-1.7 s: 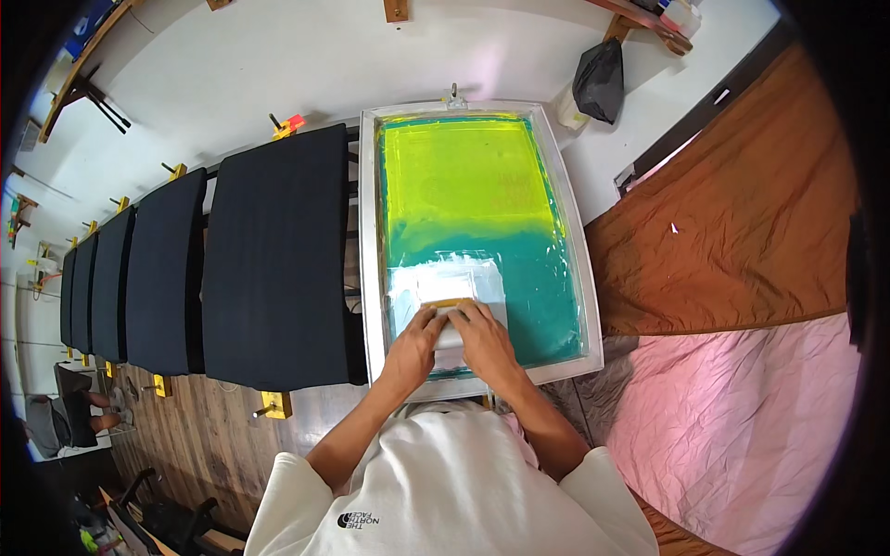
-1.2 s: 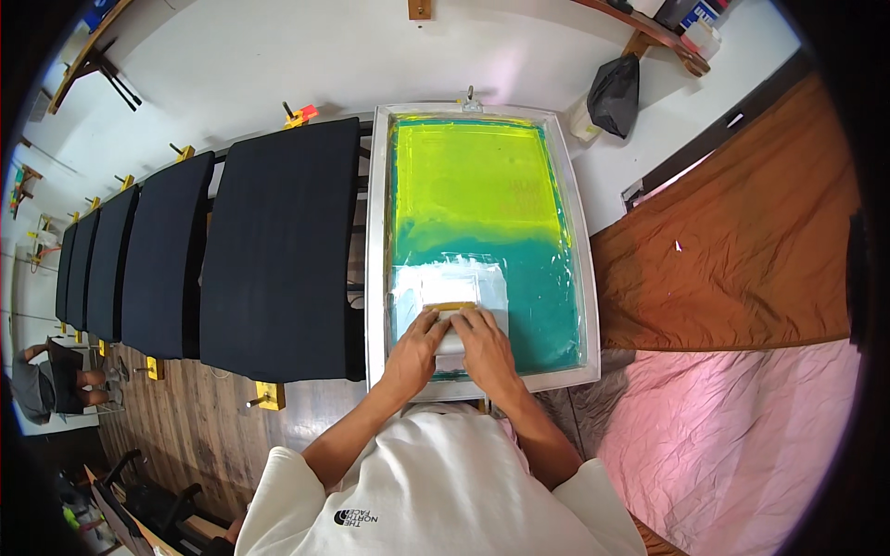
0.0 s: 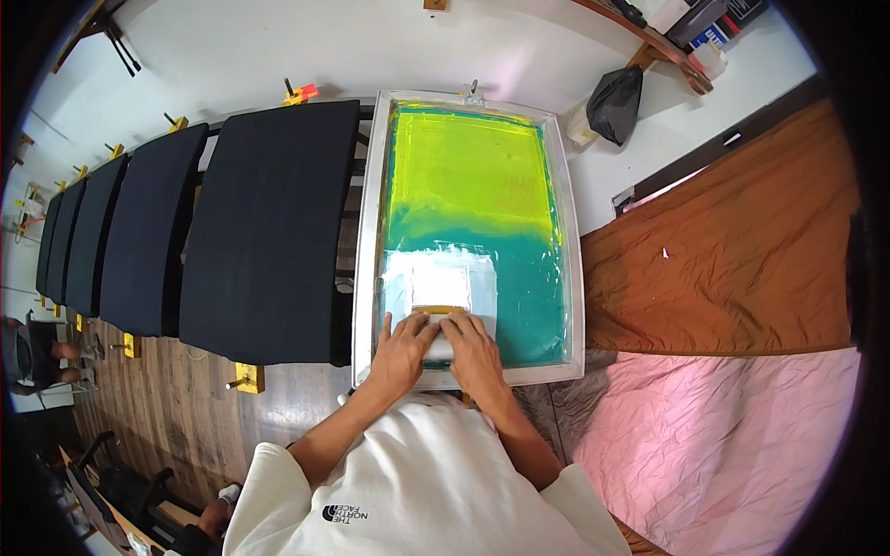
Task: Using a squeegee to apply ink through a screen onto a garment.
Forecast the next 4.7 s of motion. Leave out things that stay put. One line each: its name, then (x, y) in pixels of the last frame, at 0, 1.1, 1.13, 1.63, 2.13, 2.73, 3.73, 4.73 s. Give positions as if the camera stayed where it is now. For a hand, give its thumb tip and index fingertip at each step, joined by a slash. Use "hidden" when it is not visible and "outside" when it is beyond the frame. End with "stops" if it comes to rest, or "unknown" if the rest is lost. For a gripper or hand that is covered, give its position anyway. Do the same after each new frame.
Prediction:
metal-handled squeegee with yellow blade: (438, 328) (447, 344) (447, 349) (443, 357) (450, 360) (449, 287) (441, 285) (442, 329)
left hand: (411, 352)/(435, 322) (421, 362)/(442, 336) (420, 364)/(443, 338) (423, 377)/(440, 350) (431, 380)/(445, 349) (424, 295)/(437, 282) (420, 291)/(437, 276) (418, 347)/(436, 319)
right hand: (460, 345)/(448, 324) (470, 363)/(454, 339) (471, 364)/(455, 340) (462, 374)/(450, 348) (473, 378)/(456, 352) (468, 297)/(453, 276) (463, 287)/(447, 272) (465, 344)/(448, 317)

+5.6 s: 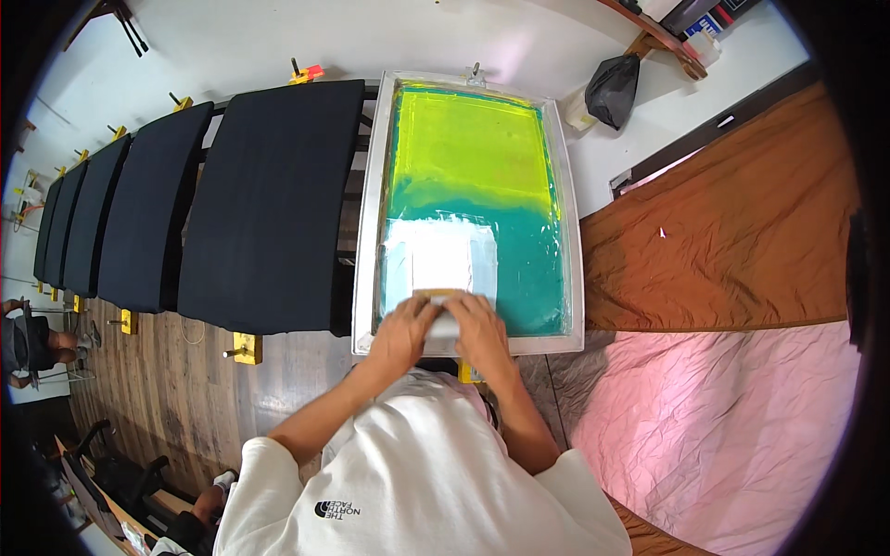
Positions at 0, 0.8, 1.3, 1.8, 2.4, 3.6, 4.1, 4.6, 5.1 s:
metal-handled squeegee with yellow blade: (441, 313) (441, 264) (443, 283) (442, 291) (442, 294) (444, 331) (440, 228) (440, 234) (445, 284)
left hand: (417, 333)/(438, 305) (420, 272)/(436, 252) (415, 296)/(436, 270) (416, 303)/(437, 281) (415, 308)/(435, 283) (420, 339)/(439, 317) (420, 237)/(431, 223) (416, 241)/(431, 229) (419, 291)/(436, 277)
right hand: (464, 327)/(448, 305) (463, 281)/(447, 258) (460, 287)/(446, 271) (462, 301)/(448, 284) (465, 309)/(447, 284) (468, 341)/(451, 322) (465, 235)/(450, 223) (464, 245)/(451, 232) (464, 294)/(453, 279)

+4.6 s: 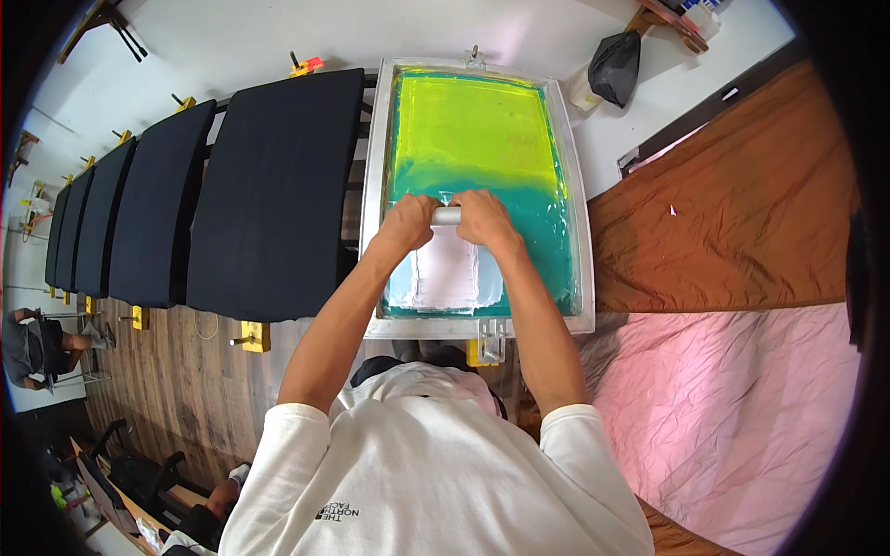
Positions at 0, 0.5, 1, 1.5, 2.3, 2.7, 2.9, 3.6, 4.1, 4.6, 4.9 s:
metal-handled squeegee with yellow blade: (445, 215) (451, 264) (452, 293) (432, 262) (453, 292) (440, 242) (446, 295) (449, 298) (456, 251) (452, 230) (452, 290)
left hand: (421, 223)/(436, 211) (424, 273)/(442, 259) (424, 301)/(441, 286) (412, 276)/(433, 255) (425, 303)/(448, 276) (418, 252)/(435, 236) (419, 305)/(436, 286) (423, 312)/(441, 291) (432, 260)/(444, 243) (426, 240)/(437, 227) (428, 302)/(438, 284)
right hand: (469, 225)/(455, 213) (470, 274)/(459, 260) (474, 302)/(462, 288) (452, 272)/(445, 258) (469, 299)/(460, 285) (463, 247)/(451, 236) (470, 304)/(453, 285) (473, 314)/(456, 290) (475, 259)/(461, 243) (470, 240)/(457, 225) (473, 300)/(457, 276)

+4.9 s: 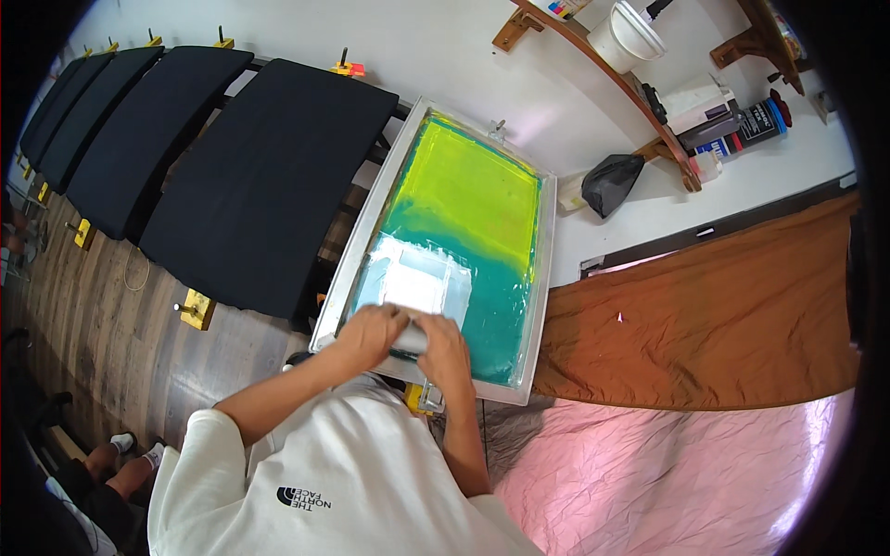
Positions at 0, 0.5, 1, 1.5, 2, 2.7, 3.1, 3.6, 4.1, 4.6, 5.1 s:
metal-handled squeegee with yellow blade: (412, 332) (427, 283) (422, 289) (404, 354) (415, 287) (417, 285) (398, 357) (414, 273) (408, 322) (416, 286) (400, 352)
left hand: (385, 337)/(401, 323) (404, 281)/(418, 275) (395, 294)/(415, 285) (374, 360)/(402, 342) (388, 288)/(412, 277) (392, 289)/(415, 280) (368, 363)/(397, 343) (390, 273)/(411, 266) (383, 323)/(401, 312) (393, 290)/(411, 282) (371, 352)/(402, 339)
right hand: (428, 348)/(420, 321) (445, 298)/(436, 277) (438, 307)/(431, 291) (422, 370)/(414, 349) (431, 299)/(425, 281) (437, 297)/(428, 280) (418, 368)/(409, 351) (434, 288)/(425, 271) (422, 336)/(418, 318) (436, 306)/(425, 289) (420, 362)/(413, 344)

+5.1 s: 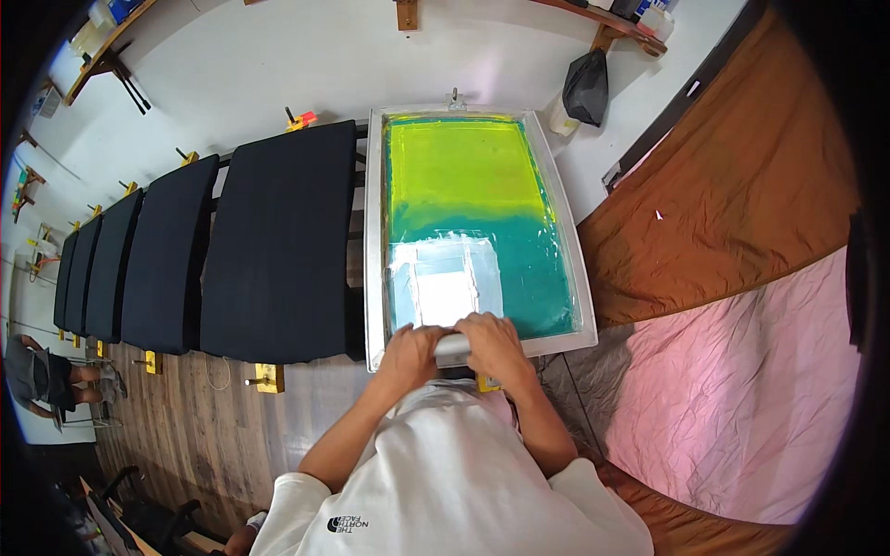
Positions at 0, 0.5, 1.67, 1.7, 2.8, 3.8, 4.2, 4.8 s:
metal-handled squeegee with yellow blade: (452, 343) (440, 270) (457, 332) (457, 324) (453, 308) (455, 341) (454, 349) (453, 351)
left hand: (426, 354)/(449, 331) (419, 280)/(434, 266) (433, 338)/(446, 323) (432, 336)/(445, 323) (432, 317)/(444, 304) (427, 365)/(445, 333) (426, 375)/(444, 339) (424, 378)/(442, 341)
right hand: (474, 345)/(461, 332) (462, 279)/(450, 266) (478, 334)/(462, 319) (479, 332)/(464, 318) (475, 319)/(459, 304) (472, 369)/(461, 334) (503, 388)/(507, 386) (495, 385)/(494, 394)

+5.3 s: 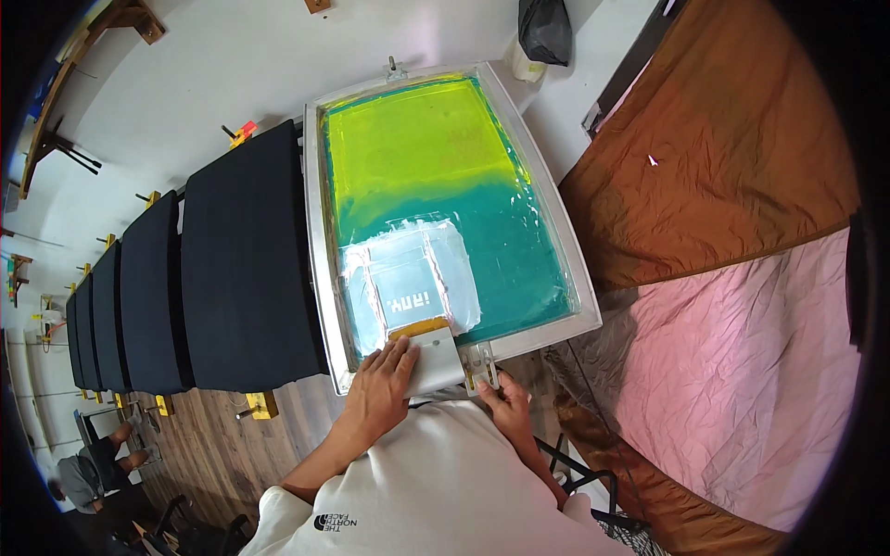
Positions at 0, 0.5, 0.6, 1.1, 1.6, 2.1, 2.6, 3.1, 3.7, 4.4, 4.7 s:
left hand: (401, 390)/(414, 346) (401, 390)/(414, 348) (402, 389)/(414, 348) (409, 388)/(414, 347) (424, 390)/(414, 345) (426, 388)/(416, 346) (425, 387)/(416, 347) (424, 387)/(417, 345) (426, 385)/(417, 345) (422, 376)/(416, 338) (420, 376)/(414, 337)
right hand: (479, 383)/(480, 385) (480, 381)/(493, 397) (479, 380)/(494, 398) (483, 379)/(493, 393) (486, 375)/(494, 388) stops

